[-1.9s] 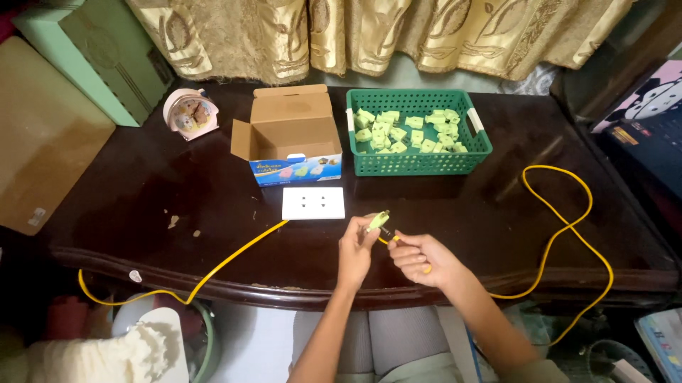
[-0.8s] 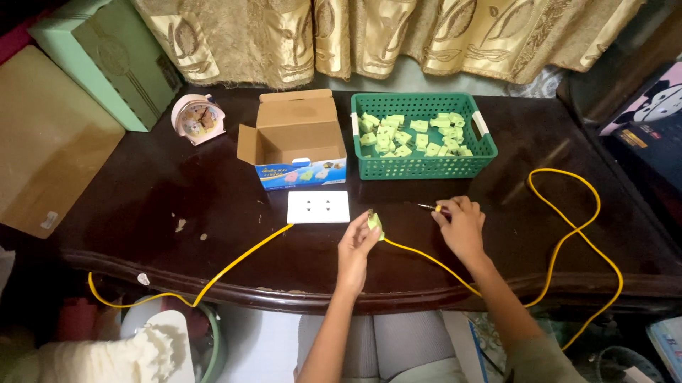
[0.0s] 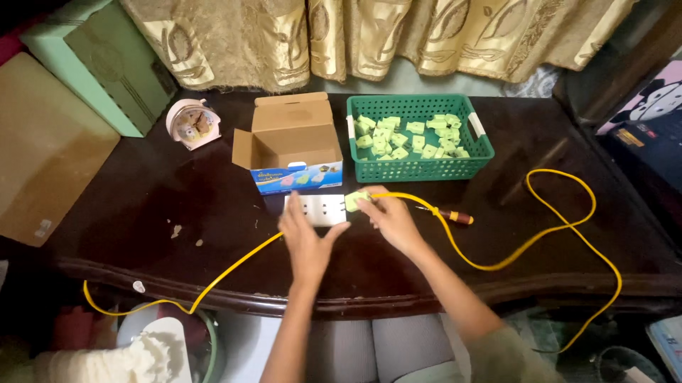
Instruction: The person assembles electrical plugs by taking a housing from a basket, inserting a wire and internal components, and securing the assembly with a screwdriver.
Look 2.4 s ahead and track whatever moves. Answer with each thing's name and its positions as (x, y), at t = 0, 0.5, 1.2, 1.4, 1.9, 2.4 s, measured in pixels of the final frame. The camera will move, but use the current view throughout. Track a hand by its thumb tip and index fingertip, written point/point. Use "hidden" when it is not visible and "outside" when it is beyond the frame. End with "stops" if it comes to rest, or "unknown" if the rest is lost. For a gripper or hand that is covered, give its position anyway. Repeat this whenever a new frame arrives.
light green plug with yellow cord: (357, 201) (330, 197) (324, 205) stops
left hand: (347, 223)/(293, 191) (341, 228)/(287, 201) (338, 229)/(285, 203) (337, 226)/(285, 203) stops
right hand: (359, 202)/(359, 193) (322, 206)/(333, 202) (334, 249)/(341, 238) (511, 239)/(520, 225) (666, 217)/outside (670, 217)/outside

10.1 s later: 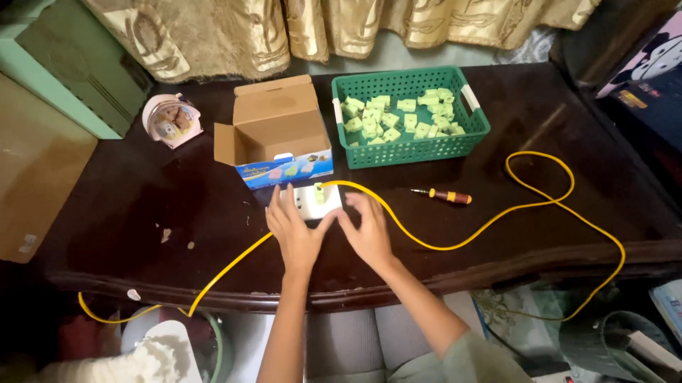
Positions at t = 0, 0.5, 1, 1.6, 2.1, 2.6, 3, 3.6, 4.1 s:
right hand: (338, 212)/(346, 198) (318, 209)/(326, 190) (321, 207)/(327, 190) (322, 208)/(328, 191) (321, 206)/(328, 191) (320, 208)/(330, 189) (315, 206)/(321, 185) (312, 205)/(322, 193) (317, 199)/(332, 186)

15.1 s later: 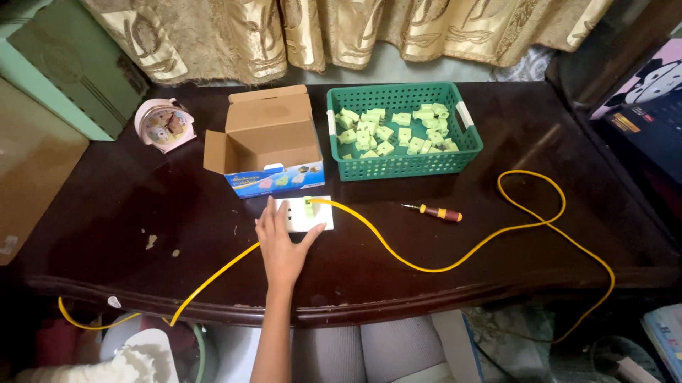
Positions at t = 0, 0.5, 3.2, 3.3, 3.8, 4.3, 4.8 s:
light green plug with yellow cord: (309, 206) (309, 206) (309, 206) (309, 206) (313, 197) (319, 179) (368, 228)
left hand: (323, 226)/(286, 203) (323, 226)/(287, 203) (326, 215)/(293, 194) (325, 215)/(293, 193) (323, 218)/(293, 194) (328, 219)/(286, 192) (378, 237)/(371, 215)

